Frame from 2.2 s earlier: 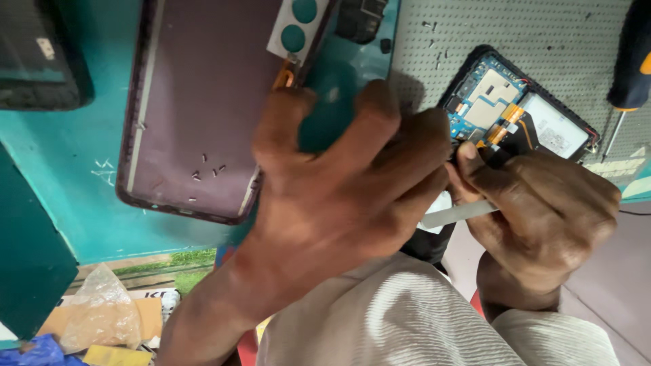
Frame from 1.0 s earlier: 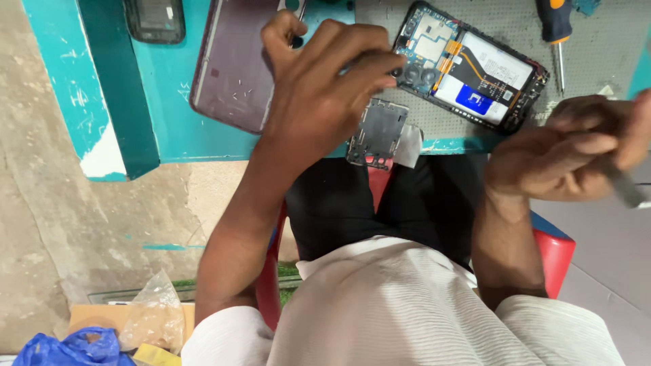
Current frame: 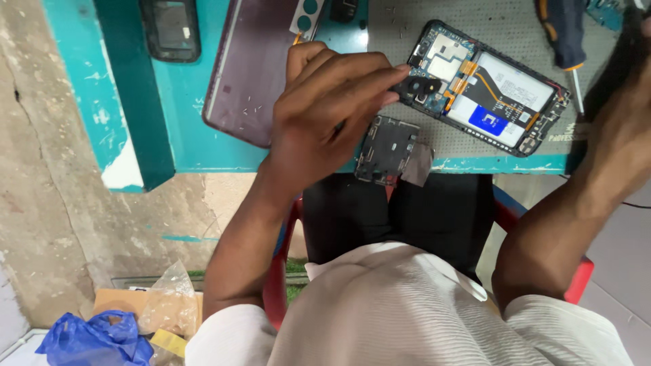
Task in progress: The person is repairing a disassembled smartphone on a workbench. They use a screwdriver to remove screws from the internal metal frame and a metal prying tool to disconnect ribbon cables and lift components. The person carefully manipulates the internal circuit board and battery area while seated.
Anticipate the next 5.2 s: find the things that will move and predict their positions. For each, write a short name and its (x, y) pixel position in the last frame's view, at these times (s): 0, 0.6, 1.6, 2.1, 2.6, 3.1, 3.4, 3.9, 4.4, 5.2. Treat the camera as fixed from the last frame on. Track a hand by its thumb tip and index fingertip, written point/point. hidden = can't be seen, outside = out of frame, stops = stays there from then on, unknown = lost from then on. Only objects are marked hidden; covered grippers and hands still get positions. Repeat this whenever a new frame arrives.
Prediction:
black multi-lens camera module: (422, 86) (412, 122) (408, 102) (454, 88) (624, 41) (591, 37) (581, 48) stops
opened smartphone with exposed circuit board: (482, 88) (479, 87) (479, 87) (479, 87) (479, 87) (479, 87) (490, 79) (485, 80) (474, 75) (462, 76)
left hand: (396, 100)/(401, 72) (386, 121)/(392, 91) (383, 104)/(395, 84) (377, 101)/(388, 81) (381, 97)/(389, 72) (389, 98)/(405, 79) (380, 103)/(415, 75) (383, 98)/(407, 72) (381, 95)/(388, 73) (372, 93)/(381, 69)
right hand: (634, 66)/(644, 42) (435, 133)/(443, 117) (429, 110)/(423, 95) (473, 100)/(462, 91) (613, 73)/(636, 45) (615, 89)/(626, 50) (607, 92)/(615, 71) (567, 118)/(579, 95) (403, 95)/(409, 82) (401, 94)/(411, 84)

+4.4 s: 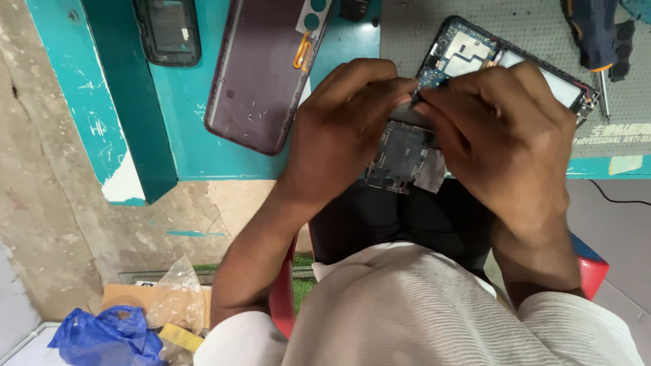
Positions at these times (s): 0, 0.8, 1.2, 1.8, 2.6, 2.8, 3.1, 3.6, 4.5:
opened smartphone with exposed circuit board: (505, 81) (487, 78) (478, 74) (473, 72) (463, 74) (459, 73) (459, 77) (470, 78) (474, 99)
left hand: (398, 103)/(409, 81) (389, 99)/(400, 75) (388, 103)/(399, 70) (390, 103)/(396, 74) (389, 101)/(387, 79) (385, 105)/(385, 78) (383, 110)/(388, 82) (389, 107)/(395, 86) (396, 112)/(395, 96)
right hand: (424, 104)/(433, 92) (420, 99)/(433, 91) (420, 101)/(428, 86) (432, 108)/(441, 87) (428, 109)/(417, 84) (428, 108)/(410, 84) (423, 111)/(406, 84) (429, 115)/(412, 90) (501, 114)/(477, 98)

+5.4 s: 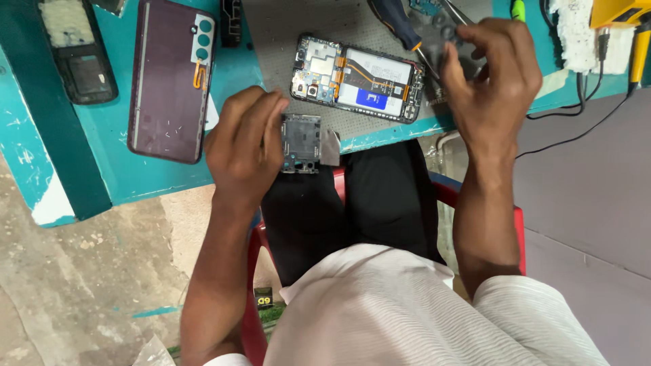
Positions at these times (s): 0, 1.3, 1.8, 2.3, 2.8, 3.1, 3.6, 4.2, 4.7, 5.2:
black multi-lens camera module: (446, 30) (312, 78) (313, 79) (314, 78) (320, 81) (323, 84) (326, 88) (329, 91) (322, 84) (317, 86)
opened smartphone with exposed circuit board: (357, 78) (348, 52) (354, 52) (352, 50) (349, 48) (343, 48) (340, 54) stops
left hand: (283, 98)/(276, 91) (298, 94)/(288, 66) (307, 97)/(294, 67) (302, 87)/(293, 72) (290, 98)/(294, 67) (295, 104)/(295, 76) (293, 107)/(292, 77) (296, 106)/(292, 84) (291, 102)/(288, 74) (290, 100)/(290, 77)
right hand: (446, 50)/(459, 37) (320, 83)/(323, 78) (317, 89)/(326, 79) (318, 88)/(317, 79) (326, 91)/(321, 81) (326, 101)/(332, 79) (325, 109)/(333, 88) (325, 110)/(338, 96) (327, 110)/(336, 87) (322, 108)/(333, 77)

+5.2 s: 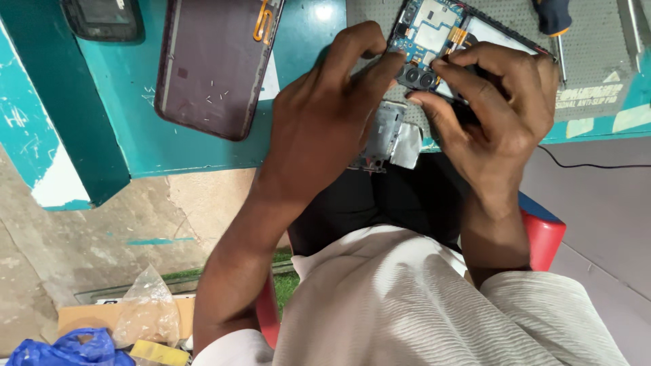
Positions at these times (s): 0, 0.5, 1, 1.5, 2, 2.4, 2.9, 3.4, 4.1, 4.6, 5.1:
black multi-lens camera module: (419, 77) (426, 89) (420, 112) (489, 65) (426, 58) (422, 78) (420, 86) (423, 88) (424, 84) (424, 83) (417, 83)
opened smartphone with exposed circuit board: (472, 53) (473, 60) (473, 60) (470, 62) (468, 35) (466, 30) (461, 26) (456, 28) (451, 30) (443, 37) (445, 43)
left hand: (377, 86)/(392, 60) (393, 106)/(398, 80) (403, 137)/(398, 122) (383, 89)/(385, 68) (354, 90)/(386, 44) (366, 83)/(396, 45) (371, 81)/(393, 43) (375, 80)/(387, 48) (365, 90)/(382, 50) (365, 87)/(380, 54) (372, 86)/(381, 59)
right hand: (411, 104)/(442, 69) (418, 98)/(455, 74) (415, 116)/(456, 80) (466, 87)/(515, 56) (429, 80)/(440, 58) (424, 97)/(433, 77) (429, 104)/(429, 81) (434, 107)/(429, 87) (426, 98)/(429, 82) (426, 97)/(429, 82) (417, 98)/(421, 81)

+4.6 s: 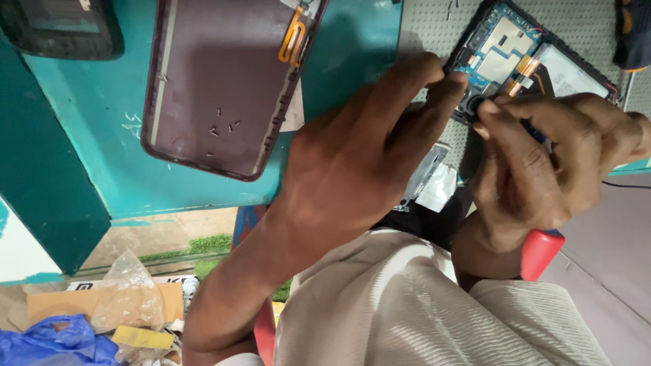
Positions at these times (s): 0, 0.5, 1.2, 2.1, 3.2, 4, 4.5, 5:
black multi-lens camera module: (476, 106) (469, 108) (464, 106) (461, 103) (472, 101) (479, 96) (476, 91) (486, 93)
opened smartphone with exposed circuit board: (531, 75) (530, 79) (531, 77) (535, 78) (540, 82) (545, 73) (546, 68) (550, 62)
left hand: (416, 119)/(446, 85) (425, 118)/(445, 90) (424, 114)/(444, 84) (434, 108)/(439, 87) (418, 107)/(448, 90) (433, 103)/(468, 71) (448, 97)/(476, 68) (453, 102)/(475, 80)
right hand: (474, 123)/(482, 106) (465, 124)/(475, 106) (466, 124)/(468, 105) (463, 119)/(466, 114) (476, 136)/(500, 112) (475, 130)/(506, 101) (481, 122)/(503, 97) (487, 114)/(514, 96)

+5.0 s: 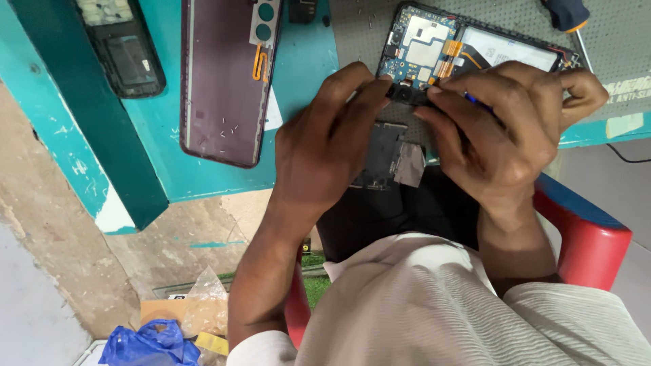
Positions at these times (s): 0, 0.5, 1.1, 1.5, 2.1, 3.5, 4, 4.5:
black multi-lens camera module: (409, 95) (423, 131) (443, 169) (436, 167) (402, 168) (411, 104) (408, 108) (402, 110)
opened smartphone with exposed circuit board: (472, 65) (483, 74) (483, 74) (483, 74) (483, 74) (470, 68) (473, 63) (473, 64)
left hand: (382, 104)/(381, 84) (392, 154)/(388, 146) (392, 195)/(402, 197) (398, 198)/(401, 197) (389, 163)/(390, 149) (366, 127)/(374, 108) (377, 128)/(379, 107) (377, 129)/(381, 110)
right hand: (426, 112)/(439, 94) (433, 140)/(467, 127) (437, 178)/(472, 142) (429, 171)/(452, 152) (409, 149)/(475, 176) (429, 119)/(436, 113) (427, 123)/(428, 120) (429, 125)/(420, 122)

